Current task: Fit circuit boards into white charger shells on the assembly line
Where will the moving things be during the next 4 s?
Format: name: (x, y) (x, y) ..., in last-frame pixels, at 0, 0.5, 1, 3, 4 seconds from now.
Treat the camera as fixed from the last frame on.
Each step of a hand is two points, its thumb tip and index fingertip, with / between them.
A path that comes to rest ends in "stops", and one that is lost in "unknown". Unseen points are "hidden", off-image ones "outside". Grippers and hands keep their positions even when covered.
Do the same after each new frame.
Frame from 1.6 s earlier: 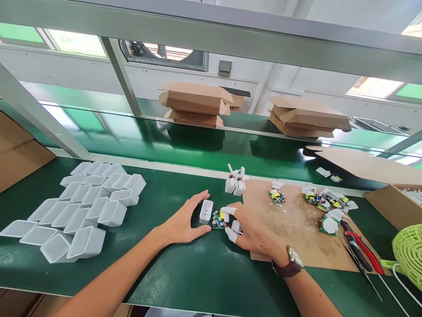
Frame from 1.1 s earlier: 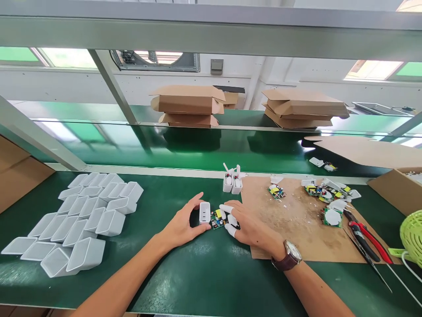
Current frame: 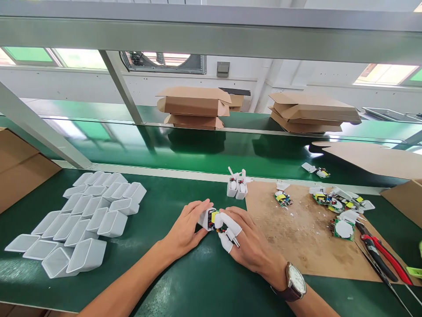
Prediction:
left hand: (205, 224)/(210, 201) (205, 224)/(210, 200) (209, 226)/(211, 201) (213, 229)/(211, 204) (211, 223)/(204, 200)

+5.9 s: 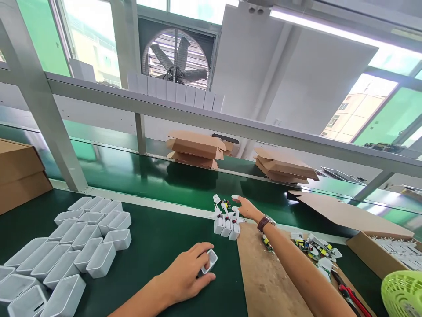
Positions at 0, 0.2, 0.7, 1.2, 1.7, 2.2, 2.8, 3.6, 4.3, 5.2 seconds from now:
white charger shell: (209, 261) (211, 271) (202, 260) (190, 244) (194, 251) (199, 263) (200, 259) (201, 260) (211, 264) (208, 256)
green circuit board with plug: (226, 205) (221, 203) (209, 196) (212, 276) (212, 273) (229, 242) (223, 250) (221, 254) (224, 257) hidden
left hand: (207, 276)/(206, 272) (212, 293)/(212, 275) (199, 268)/(201, 264) (195, 252)/(193, 244) (196, 266)/(197, 234) (198, 286)/(200, 234) (203, 264)/(206, 242) (197, 261)/(209, 244) (205, 274)/(214, 250) (205, 266)/(204, 253)

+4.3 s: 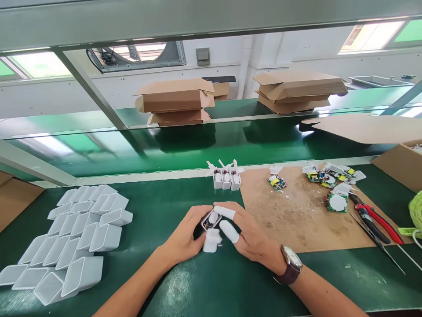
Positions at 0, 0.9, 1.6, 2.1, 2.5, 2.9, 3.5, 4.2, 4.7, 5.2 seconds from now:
white charger shell: (209, 221) (207, 214) (210, 219) (213, 220) (203, 213) (199, 184) (209, 184) stops
white charger shell: (117, 217) (117, 217) (117, 217) (117, 217) (117, 217) (117, 217) (157, 214) (205, 209) (197, 214) (203, 220)
green circuit board with plug: (277, 182) (277, 182) (277, 182) (277, 182) (277, 182) (277, 182) (277, 182) (281, 183) (231, 238) (229, 224)
left hand: (208, 228)/(213, 207) (205, 223)/(202, 212) (210, 231)/(198, 197) (213, 233)/(203, 208) (204, 220)/(195, 199) (202, 190)/(192, 174) (149, 212)/(148, 202) (204, 216)/(205, 214) (198, 222)/(199, 212) (205, 232)/(201, 208)
right hand: (221, 225)/(212, 209) (217, 226)/(208, 217) (220, 228)/(208, 226) (216, 212)/(207, 219) (216, 215)/(209, 204) (242, 192)/(240, 178) (239, 195)/(244, 176) (283, 187)/(279, 176) (241, 241)/(233, 212) (234, 236)/(218, 209)

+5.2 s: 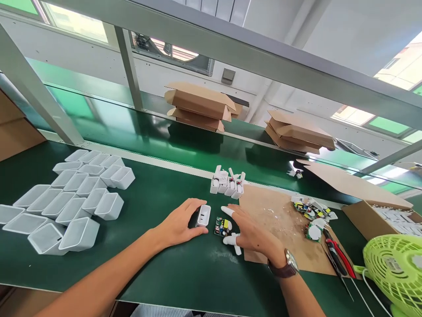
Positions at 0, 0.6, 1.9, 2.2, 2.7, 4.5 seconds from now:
green circuit board with plug: (223, 227) (223, 221) (216, 218) (216, 218) (216, 217) hidden
green circuit board with plug: (298, 173) (298, 173) (298, 173) (298, 173) (298, 173) (289, 211)
left hand: (204, 227)/(206, 205) (200, 217)/(200, 190) (203, 220)/(214, 204) stops
right hand: (226, 239)/(219, 210) (236, 229)/(226, 212) (228, 228)/(226, 209) (228, 227)/(226, 209) (228, 226)/(223, 211) (285, 211)/(281, 198)

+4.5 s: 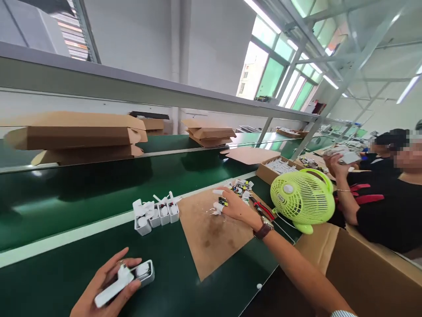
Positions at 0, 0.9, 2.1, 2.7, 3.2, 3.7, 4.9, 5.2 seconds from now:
white charger shell: (154, 219) (154, 219) (154, 219) (154, 219) (154, 219) (156, 220) (135, 200) (96, 207)
white charger shell: (143, 225) (143, 225) (143, 225) (143, 225) (143, 225) (145, 225) (127, 202) (86, 210)
white charger shell: hidden (95, 282) hidden outside (83, 306) (136, 236) (111, 207) (72, 213)
row of assembled white chargers: (168, 212) (168, 212) (168, 212) (168, 212) (168, 212) (166, 215) (143, 196) (104, 203)
right hand: (218, 206)/(211, 196) (152, 278)/(139, 281) (151, 270)/(147, 262) (140, 270)/(136, 276) (142, 276)/(132, 269) (174, 223)/(174, 203) (163, 200)/(162, 184) (175, 202)/(174, 190)

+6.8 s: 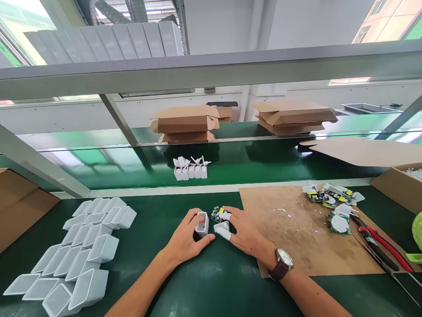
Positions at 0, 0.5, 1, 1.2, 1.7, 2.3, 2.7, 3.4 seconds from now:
green circuit board with plug: (220, 214) (221, 217) (221, 216) (220, 217) (212, 226) (212, 226) (213, 225) (216, 229)
left hand: (209, 233)/(205, 223) (205, 235)/(203, 210) (205, 236)/(202, 207) (202, 231)/(199, 205) (203, 230)/(205, 209) (201, 230)/(204, 208) (202, 231)/(206, 210) (206, 235)/(209, 213)
right hand: (223, 225)/(221, 217) (234, 227)/(222, 208) (233, 221)/(224, 206) (233, 225)/(228, 208) (228, 235)/(217, 220) (228, 236)/(217, 221) (228, 234)/(215, 219) (227, 238)/(211, 226)

